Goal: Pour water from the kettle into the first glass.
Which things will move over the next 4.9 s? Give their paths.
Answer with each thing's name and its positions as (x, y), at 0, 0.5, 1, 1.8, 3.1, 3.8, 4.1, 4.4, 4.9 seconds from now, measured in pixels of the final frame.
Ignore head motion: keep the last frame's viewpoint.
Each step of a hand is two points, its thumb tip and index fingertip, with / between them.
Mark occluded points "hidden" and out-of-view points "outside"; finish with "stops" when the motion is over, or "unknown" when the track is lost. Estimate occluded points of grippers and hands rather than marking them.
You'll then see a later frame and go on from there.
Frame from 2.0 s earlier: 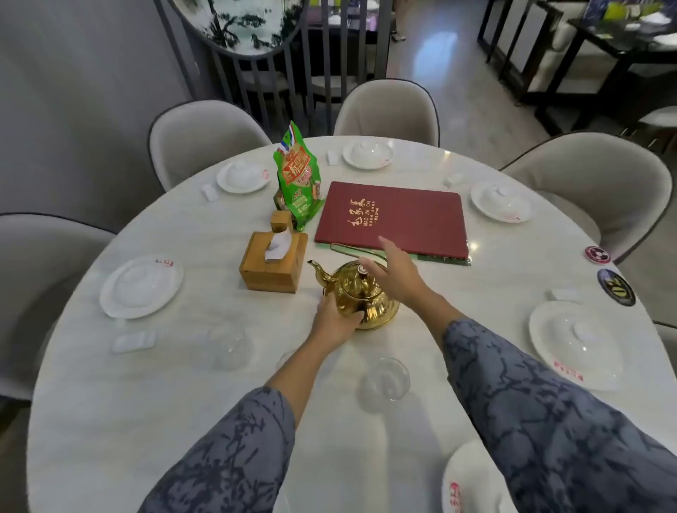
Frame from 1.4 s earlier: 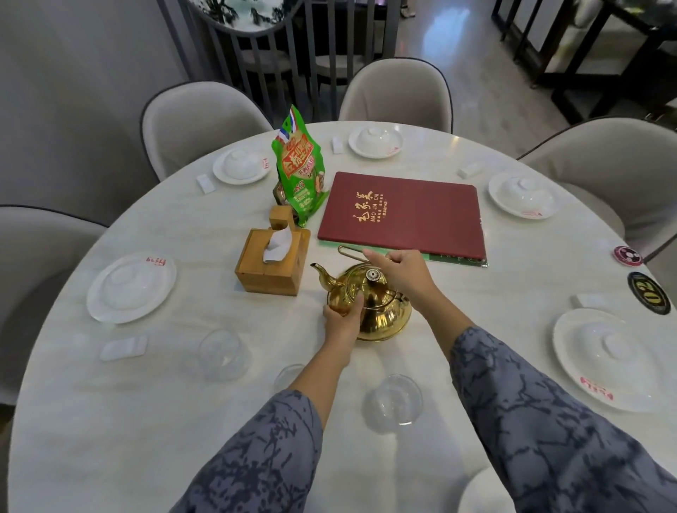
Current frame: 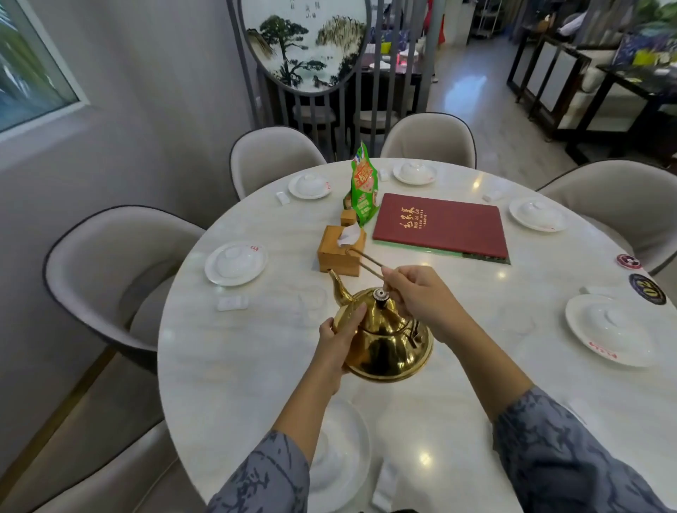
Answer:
golden kettle: (383, 336) (342, 361) (331, 367) (334, 356) (342, 345) (345, 343) (347, 341) (349, 340) (349, 351)
left hand: (370, 305)/(341, 316) (329, 323)/(327, 341) (316, 329)/(321, 347) (314, 315)/(320, 347) (316, 305)/(331, 344) (317, 304)/(335, 341) (320, 304)/(335, 341) (320, 303)/(336, 338) (328, 309)/(338, 334)
right hand: (383, 267)/(384, 294) (333, 297)/(331, 313) (318, 293)/(318, 281) (314, 279)/(320, 286) (312, 271)/(316, 278) (314, 268)/(315, 273) (313, 266)/(316, 271) (323, 265)/(321, 270) (334, 276)/(330, 267)

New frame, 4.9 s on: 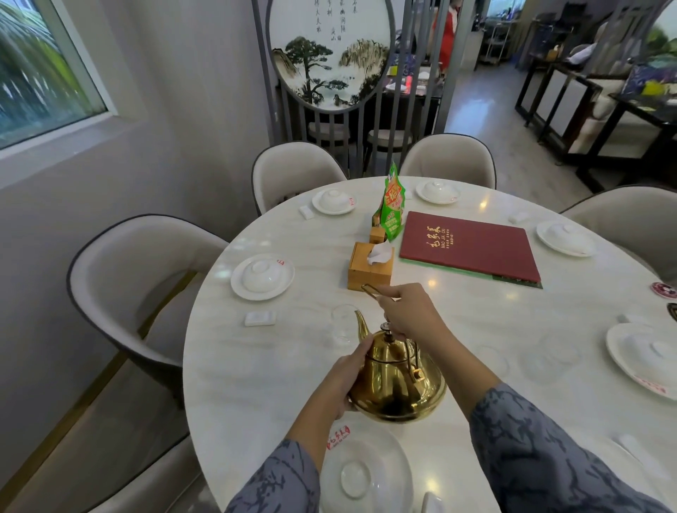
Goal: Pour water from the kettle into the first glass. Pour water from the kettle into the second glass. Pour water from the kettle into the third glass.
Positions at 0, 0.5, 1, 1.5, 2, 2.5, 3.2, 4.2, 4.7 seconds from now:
golden kettle: (396, 377) (447, 408) (478, 426) (474, 413) (482, 405) (486, 405) (491, 406) (490, 414) (520, 429)
left hand: (374, 331)/(379, 357) (425, 354)/(408, 376) (455, 370)/(449, 397) (447, 364)/(448, 401) (452, 360)/(462, 399) (456, 358)/(465, 400) (457, 361)/(468, 403) (462, 367)/(460, 396) (502, 376)/(472, 390)
right hand: (384, 297)/(376, 287) (442, 315)/(432, 302) (462, 327)/(454, 318) (447, 319)/(440, 328) (451, 316)/(447, 328) (455, 314)/(457, 325) (455, 317)/(458, 324) (463, 322)/(455, 322) (508, 331)/(496, 318)

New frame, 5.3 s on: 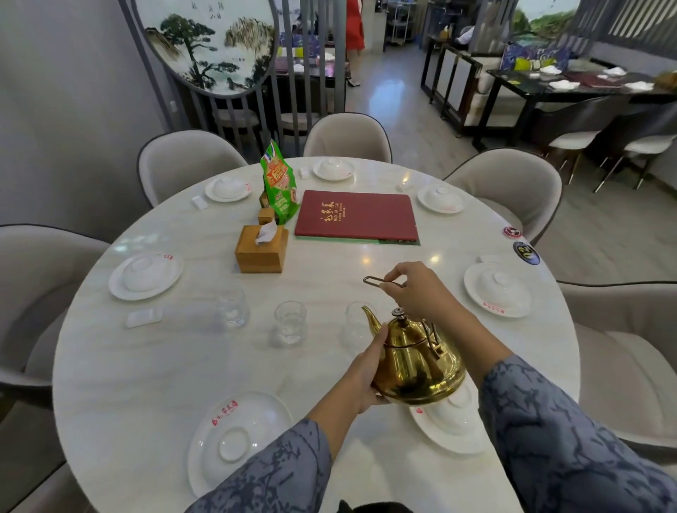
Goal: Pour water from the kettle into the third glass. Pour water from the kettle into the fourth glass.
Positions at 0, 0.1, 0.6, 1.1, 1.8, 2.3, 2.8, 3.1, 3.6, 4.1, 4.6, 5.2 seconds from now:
golden kettle: (416, 361) (419, 358) (423, 352) (424, 345) (428, 341) (425, 345) (420, 350) (420, 355) (439, 350) (475, 327) (482, 319) (482, 309)
left hand: (391, 322)/(394, 346) (394, 320)/(397, 348) (395, 318)/(409, 351) (397, 313)/(411, 345) (400, 308)/(417, 340) (398, 316)/(415, 347) (393, 318)/(405, 348) (396, 321)/(399, 348) (419, 306)/(402, 335) (455, 287)/(451, 321) (460, 286)/(468, 322) (460, 278)/(470, 316)
right hand: (382, 281)/(384, 281) (382, 281)/(385, 282) (383, 278)/(385, 286) (382, 274)/(386, 281) (383, 268)/(387, 274) (383, 276)/(387, 280) (384, 279)/(389, 287) (389, 279)/(390, 282) (420, 272)/(421, 272) (447, 248)/(447, 252) (450, 247)/(452, 254) (445, 244)/(450, 249)

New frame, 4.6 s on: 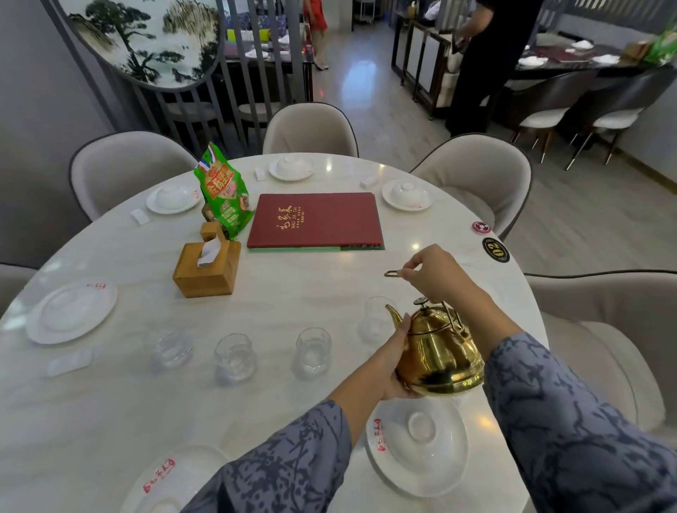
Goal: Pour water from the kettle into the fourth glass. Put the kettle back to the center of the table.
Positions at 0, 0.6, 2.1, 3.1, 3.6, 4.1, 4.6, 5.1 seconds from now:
golden kettle: (440, 350) (441, 336) (447, 340) (447, 347) (449, 348) (443, 343) (326, 288) (277, 282)
left hand: (415, 312)/(428, 349) (416, 301)/(431, 339) (421, 304)/(445, 340) (423, 311)/(442, 347) (429, 311)/(434, 343) (423, 299)/(406, 326) (308, 258)/(296, 289) (269, 267)/(263, 288)
right hand: (402, 268)/(404, 276) (397, 263)/(404, 267) (402, 266)/(412, 268) (403, 272)/(410, 276) (415, 270)/(415, 274) (410, 251)/(425, 275) (301, 226)/(320, 244) (258, 233)/(273, 250)

